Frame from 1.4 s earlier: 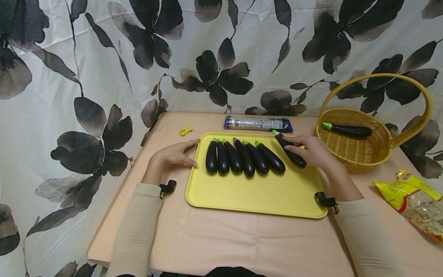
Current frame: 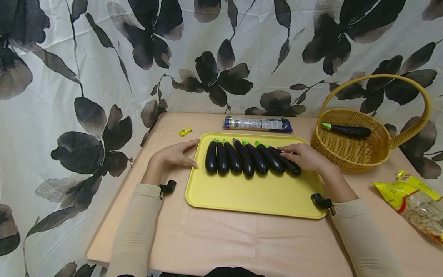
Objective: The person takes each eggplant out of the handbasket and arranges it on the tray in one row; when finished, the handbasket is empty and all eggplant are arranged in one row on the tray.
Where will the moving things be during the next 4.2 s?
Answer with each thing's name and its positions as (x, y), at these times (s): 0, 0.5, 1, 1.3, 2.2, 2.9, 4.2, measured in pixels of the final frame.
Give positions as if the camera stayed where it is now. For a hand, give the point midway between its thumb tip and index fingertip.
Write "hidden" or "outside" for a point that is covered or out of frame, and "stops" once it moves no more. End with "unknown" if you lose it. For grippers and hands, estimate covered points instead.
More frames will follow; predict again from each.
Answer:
dark purple eggplant: (347, 130) (347, 130) (347, 130) (347, 130) (347, 130) (344, 129) (340, 135)
right hand: (279, 151) (277, 153) (281, 147) (300, 134) (337, 125) (344, 127) (339, 133)

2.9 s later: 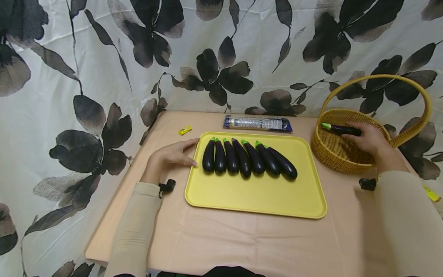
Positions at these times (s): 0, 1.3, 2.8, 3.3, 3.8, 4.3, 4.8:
dark purple eggplant: (345, 130) (340, 136) (346, 127) (338, 126) (323, 128) (310, 132) (297, 143)
right hand: (345, 127) (340, 134) (345, 125) (338, 125) (324, 126) (307, 131) (294, 143)

